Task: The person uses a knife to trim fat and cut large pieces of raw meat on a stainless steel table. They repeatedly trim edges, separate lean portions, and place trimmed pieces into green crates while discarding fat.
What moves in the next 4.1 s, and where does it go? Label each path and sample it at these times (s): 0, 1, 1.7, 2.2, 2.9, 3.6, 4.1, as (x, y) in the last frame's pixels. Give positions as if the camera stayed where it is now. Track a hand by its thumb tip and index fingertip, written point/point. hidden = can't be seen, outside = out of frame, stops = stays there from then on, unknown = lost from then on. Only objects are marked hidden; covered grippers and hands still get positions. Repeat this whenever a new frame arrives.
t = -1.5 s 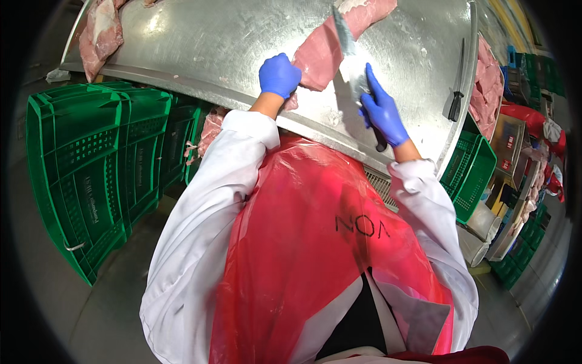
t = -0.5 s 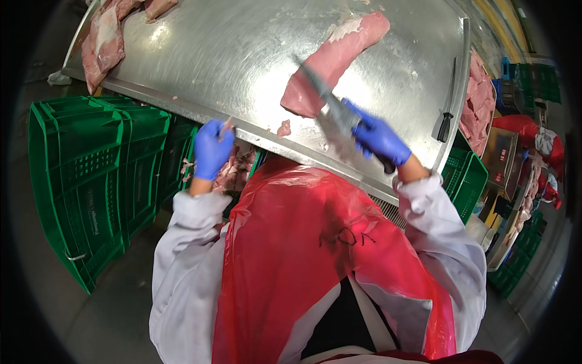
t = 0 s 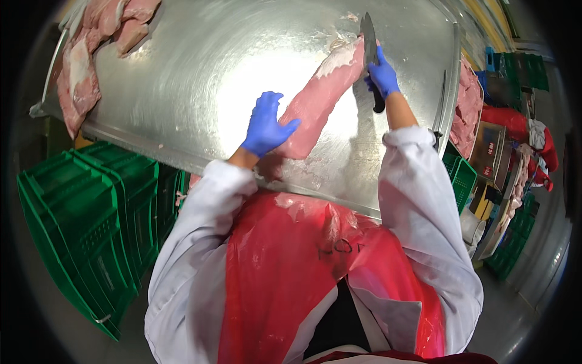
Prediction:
large black-handled knife: (372, 60) (395, 94) (389, 122) (402, 109) (370, 57) (368, 96) (367, 87)
long lean pork loin: (320, 96) (348, 98) (345, 103) (326, 104) (323, 105) (331, 113) (334, 116)
long thin meat strip: hidden hidden hidden hidden hidden (353, 59) (372, 65)
left hand: (297, 125)/(287, 104) (365, 50)/(357, 46) (320, 4)/(312, 7) (334, 46)/(326, 48) (335, 38)/(330, 39) (368, 44)/(360, 40) (393, 49)/(388, 46)
right hand: (372, 68)/(381, 49) (390, 103)/(404, 91) (394, 128)/(391, 105) (398, 125)/(408, 108) (367, 66)/(378, 54) (370, 99)/(368, 77) (368, 94)/(369, 75)

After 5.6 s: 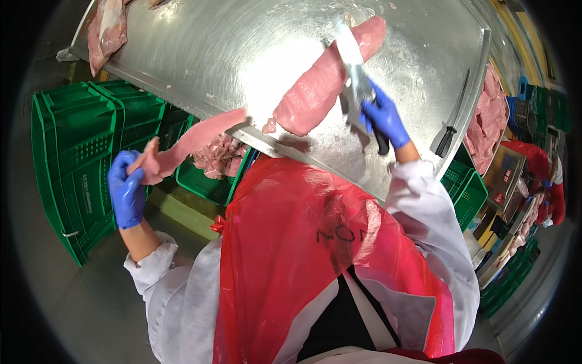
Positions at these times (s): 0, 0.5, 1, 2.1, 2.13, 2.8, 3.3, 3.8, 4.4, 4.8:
large black-handled knife: (358, 82) (391, 63) (407, 82) (358, 165) (359, 176) (361, 93) (381, 122) (408, 169) (409, 193) (427, 187)
long lean pork loin: (324, 80) (342, 79) (374, 104) (364, 102) (363, 102) (347, 102) (331, 85) (340, 83) (330, 59) (424, 108)
left hand: (145, 169)/(138, 161) (328, 95)/(316, 81) (354, 117)/(351, 117) (339, 114)/(335, 115) (337, 113)/(334, 115) (215, 116)/(198, 105) (329, 96)/(320, 67) (335, 68)/(318, 39) (334, 70)/(328, 40) (431, 103)/(433, 88)
right hand: (362, 102)/(364, 77) (387, 75)/(398, 54) (403, 91)/(414, 72) (363, 175)/(357, 147) (365, 184)/(358, 156) (363, 109)/(366, 80) (388, 135)/(384, 110) (399, 191)/(415, 173) (395, 211)/(414, 199) (412, 208)/(430, 196)

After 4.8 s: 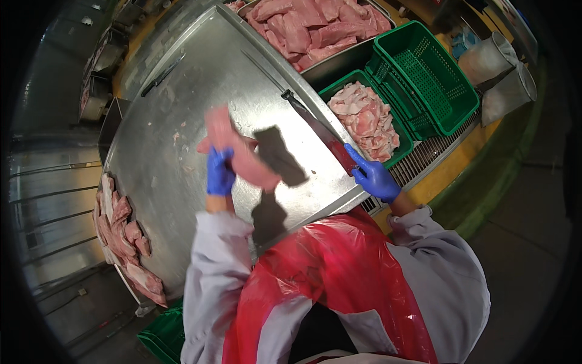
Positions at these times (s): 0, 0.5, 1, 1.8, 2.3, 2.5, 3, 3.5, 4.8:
large black-handled knife: (336, 147) (364, 153) (355, 150) (327, 154) (229, 183) (228, 185) (237, 182) (222, 191) (287, 146)
long lean pork loin: (236, 150) (286, 33) (286, 33) hidden hidden hidden hidden hidden hidden
tapered pork loin end piece: (247, 143) (247, 143) (236, 130) hidden hidden hidden hidden hidden hidden
fat-covered pork loin: (144, 280) (144, 280) (144, 280) (144, 280) (144, 280) (144, 280) (147, 275) (148, 277) (216, 181)
left hand: (227, 149)/(225, 132) (230, 116)/(225, 93) (236, 134)/(229, 120) (232, 263)/(231, 263) (180, 268)/(178, 272) (165, 272)/(163, 283) (161, 283)/(162, 291) (148, 259)/(149, 260) (215, 161)/(193, 157)
right hand: (356, 173)/(349, 146) (378, 181)/(379, 154) (369, 177)/(367, 148) (347, 174)/(335, 150) (239, 190)/(229, 174) (235, 192)/(227, 176) (242, 193)/(238, 178) (227, 201)/(225, 185) (291, 159)/(291, 157)

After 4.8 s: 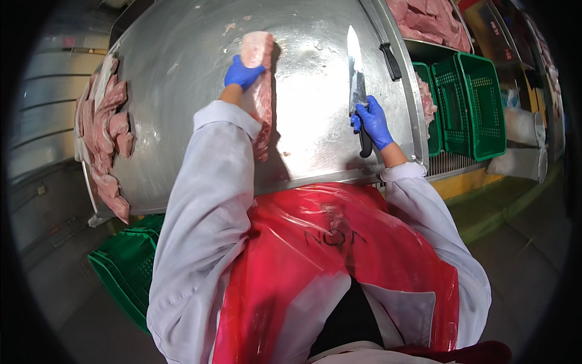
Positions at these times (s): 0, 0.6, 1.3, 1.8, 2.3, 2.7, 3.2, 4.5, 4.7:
large black-handled knife: (358, 91) (286, 52) (288, 45) (290, 60) (288, 69) (302, 100) (305, 147) (400, 110) (396, 104)
fat-covered pork loin: (258, 91) (278, 90) (277, 88) (278, 90) (275, 87) (274, 90) (284, 102) (298, 108) (292, 109)
left hand: (266, 69)/(238, 57) (268, 62)/(249, 47) (270, 59)/(256, 44) (268, 60)/(254, 45) (276, 92)/(260, 68) (273, 86)/(264, 65) (274, 77)/(264, 62) (292, 86)/(284, 73) (285, 75)/(281, 75)
right hand: (356, 105)/(356, 103) (283, 51)/(288, 27) (287, 49)/(284, 28) (287, 61)/(288, 44) (292, 74)/(286, 51) (308, 112)/(303, 83) (306, 156)/(307, 125) (399, 121)/(408, 93) (394, 114)/(401, 88)

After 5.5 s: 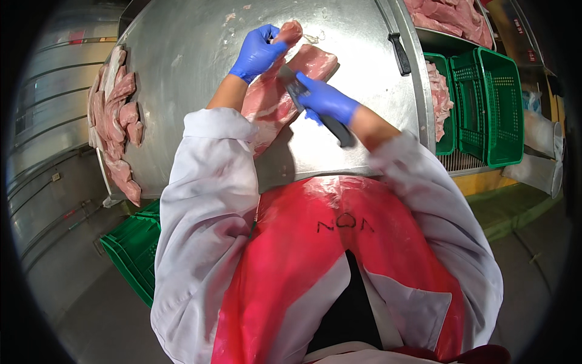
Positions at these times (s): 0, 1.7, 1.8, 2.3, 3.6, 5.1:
large black-handled knife: (305, 102) (300, 47) (322, 62) (291, 69) (305, 93) (294, 125)
fat-covered pork loin: (280, 102) (277, 109) (283, 108) (288, 119) stops
left hand: (284, 46)/(280, 45) (272, 166)/(253, 154) (256, 135)/(243, 122) (275, 126)/(258, 114) (307, 161)/(282, 138) (263, 90)/(263, 93)
right hand: (302, 104)/(299, 78) (301, 52)/(287, 27) (324, 72)/(317, 42) (292, 73)/(278, 48) (309, 99)/(293, 76) (296, 131)/(290, 103)

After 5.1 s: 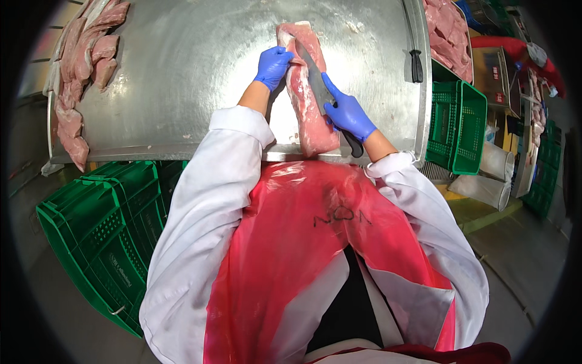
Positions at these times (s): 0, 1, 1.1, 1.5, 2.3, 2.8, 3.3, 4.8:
large black-handled knife: (323, 93) (304, 41) (308, 51) (300, 63) (339, 137) (281, 87) (263, 62) (296, 109)
fat-covered pork loin: (309, 89) (311, 91) (311, 91) (313, 89) (305, 84) (301, 81) (292, 77) (307, 104)
wide meat flap: hidden hidden hidden hidden (280, 79) (271, 77) (261, 78) (278, 60)
left hand: (293, 52)/(293, 55) (290, 55)/(286, 55) (289, 56)/(288, 55) (283, 59)/(285, 57) (269, 54)/(265, 55) (260, 59)/(256, 59) (248, 62)/(244, 64) (256, 44)/(248, 34)
right hand: (326, 99)/(323, 72) (310, 49)/(304, 24) (313, 57)/(305, 33) (309, 73)/(298, 48) (346, 166)/(345, 128) (289, 98)/(281, 69) (279, 89)/(270, 59) (325, 116)/(294, 103)

